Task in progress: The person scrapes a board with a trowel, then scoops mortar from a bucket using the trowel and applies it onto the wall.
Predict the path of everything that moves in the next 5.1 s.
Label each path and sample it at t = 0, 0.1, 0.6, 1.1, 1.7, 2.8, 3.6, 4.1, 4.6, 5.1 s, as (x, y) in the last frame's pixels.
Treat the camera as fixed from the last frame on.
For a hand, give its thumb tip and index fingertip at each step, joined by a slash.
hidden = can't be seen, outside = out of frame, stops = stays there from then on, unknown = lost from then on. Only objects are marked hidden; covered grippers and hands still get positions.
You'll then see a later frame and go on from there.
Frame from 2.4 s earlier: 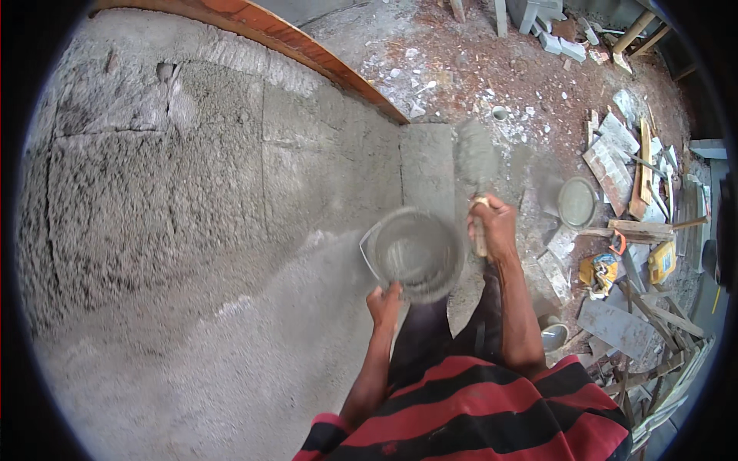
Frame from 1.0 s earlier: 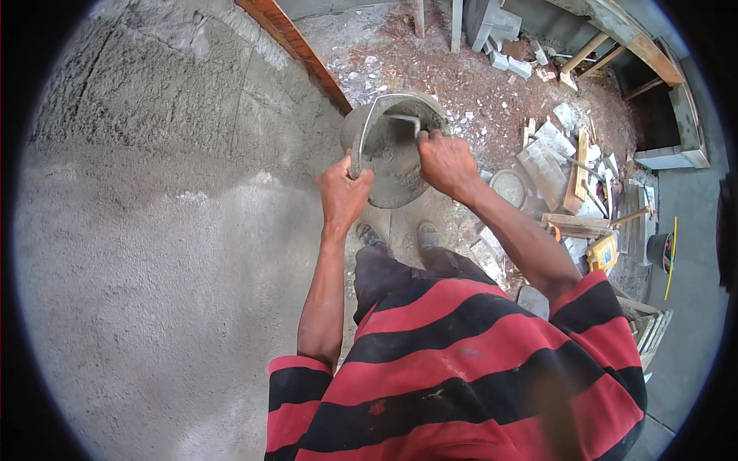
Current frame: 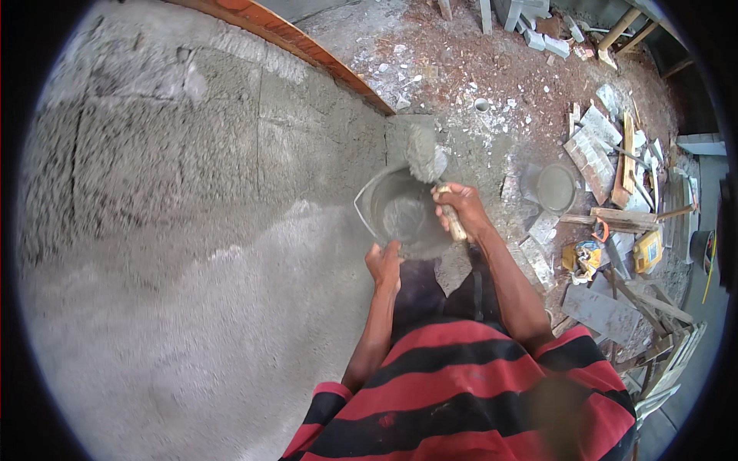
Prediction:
steel trowel with wooden handle: (431, 173) (433, 156) (374, 58) (420, 204) (501, 161) (473, 206) (360, 149) (524, 301) (513, 297) (500, 304)
gray mortar bucket with wire handle: (404, 211) (398, 230) (402, 266) (436, 204) (477, 151) (454, 174) (403, 240) (455, 194) (519, 231) (530, 264)
left hand: (397, 240)/(394, 247) (387, 255)/(384, 262) (381, 287)/(381, 288) (398, 230)/(394, 230) (449, 193)/(446, 189) (429, 213)/(429, 212) (385, 257)/(382, 256) (448, 205)/(435, 202) (512, 232)/(509, 227) (525, 262)/(522, 258)
right hand: (438, 196)/(435, 195) (429, 175)/(427, 175) (356, 91)/(366, 90) (445, 231)/(447, 225) (521, 186)/(521, 184) (488, 225)/(475, 227) (359, 189)/(362, 183) (512, 302)/(510, 304) (503, 296)/(500, 297) (493, 302)/(489, 305)

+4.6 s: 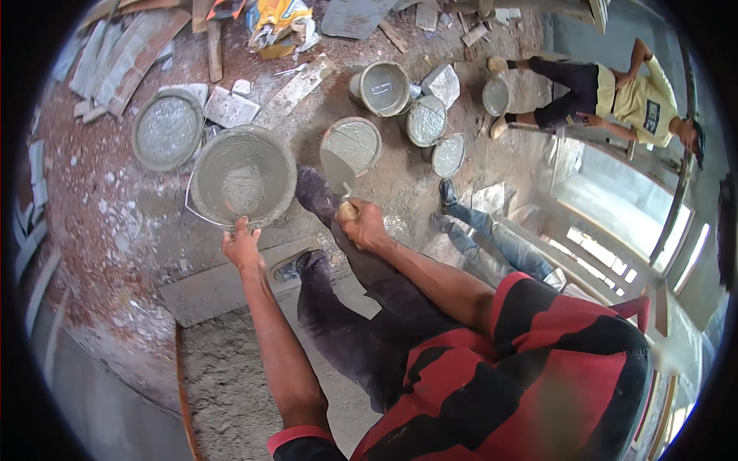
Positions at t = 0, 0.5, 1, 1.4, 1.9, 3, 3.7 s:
steel trowel with wooden handle: (343, 184) (355, 196) (357, 171) (380, 156) (376, 146) (281, 179) (241, 236)
gray mortar bucket with wire handle: (242, 179) (291, 130) (304, 95) stops
gray mortar bucket with wire handle: (167, 131) (167, 131) (167, 131) (167, 131) (167, 131) (219, 261) (230, 283)
left hand: (243, 218)/(238, 215) (285, 168)/(280, 167) (226, 163)/(224, 173) (196, 102)/(172, 106) (203, 118)/(177, 113) (228, 248)/(241, 254) (294, 294)/(293, 291)
right hand: (342, 214)/(344, 209) (352, 219)/(358, 217) (356, 205)/(362, 199) (379, 187)/(381, 185) (381, 179)/(385, 177) (298, 187)/(293, 174) (250, 234)/(247, 224)

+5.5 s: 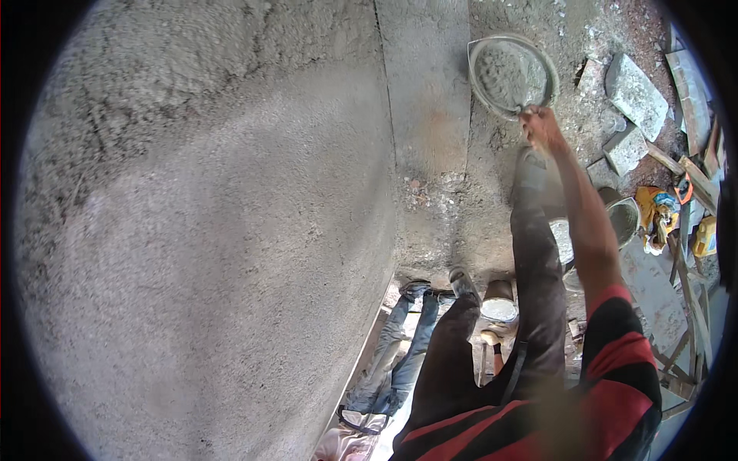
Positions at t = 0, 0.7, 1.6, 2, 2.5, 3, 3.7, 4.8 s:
steel trowel with wooden handle: (519, 101) (308, 189) (450, 3) (328, 67) (262, 155) outside (506, 89) (514, 93)
right hand: (523, 112)/(526, 121) (312, 183)/(320, 164) (416, 32)/(419, 37) (325, 113)/(332, 110) (282, 192)/(284, 194) (416, 12)/(434, 21) (515, 100)/(515, 106) (516, 104)/(519, 111)

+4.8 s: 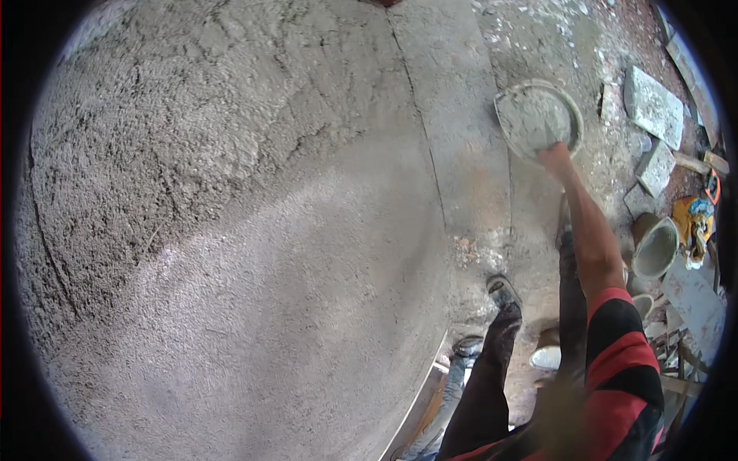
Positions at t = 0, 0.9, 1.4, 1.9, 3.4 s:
steel trowel with wooden handle: (540, 141) (439, 216) (537, 138) hidden (571, 109)
right hand: (542, 152)/(546, 157) (451, 252)/(458, 241) (542, 146)/(549, 151) outside/(564, 17) (555, 141)/(548, 152)

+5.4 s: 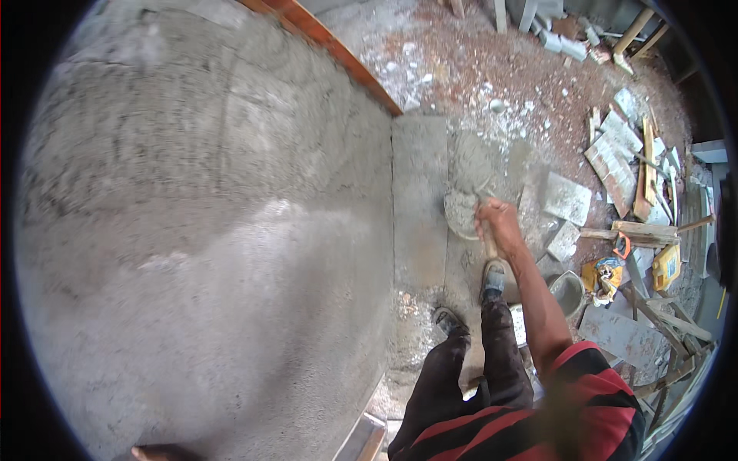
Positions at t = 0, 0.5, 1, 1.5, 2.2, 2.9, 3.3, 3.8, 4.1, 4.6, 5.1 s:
steel trowel with wooden handle: (477, 184) (325, 112) (478, 276) (475, 202) (480, 205) (478, 223) (484, 217) (320, 276) (451, 312) (515, 211) (558, 260)
right hand: (480, 214)/(475, 215) (318, 146)/(333, 142) (476, 297)/(484, 291) (482, 204)/(484, 203) (489, 206)/(491, 204) (483, 236)/(488, 240) (483, 245)/(475, 239) (315, 297)/(320, 284) (452, 326)/(456, 319) (524, 231)/(524, 225) (556, 278)/(559, 274)

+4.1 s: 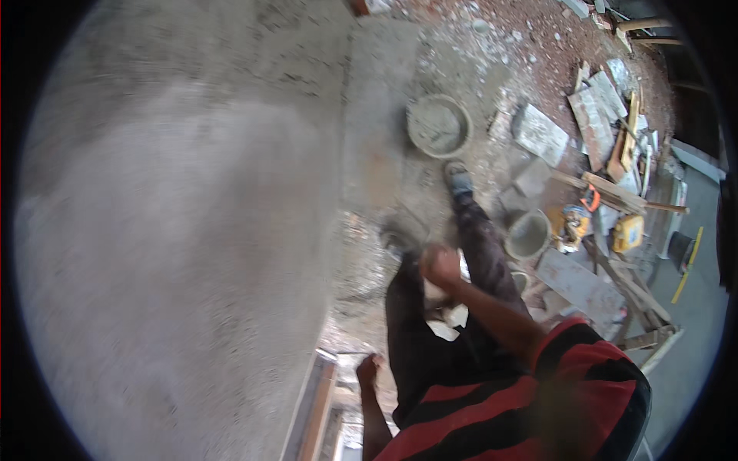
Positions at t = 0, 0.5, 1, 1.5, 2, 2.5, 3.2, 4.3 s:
steel trowel with wooden handle: (422, 240) (499, 138) (539, 200) (342, 118) (227, 160) (556, 22) (484, 210) (263, 35)
gray mortar bucket with wire handle: (439, 126) (439, 126) (461, 127) (410, 239) (349, 342) (372, 321) (442, 264) (354, 341)
left hand: (379, 356)/(374, 354) (442, 160)/(431, 164) (449, 148)/(440, 150) (413, 264)/(409, 262) (359, 359)/(357, 359) (371, 343)/(365, 347) (420, 274)/(413, 282) (358, 360)/(359, 363)
right hand: (423, 256)/(427, 248) (507, 161)/(508, 156) (536, 219)/(539, 216) (342, 155)/(343, 148) (228, 185)/(231, 176) (497, 41)/(508, 39) (504, 228)/(507, 208) (256, 94)/(276, 85)

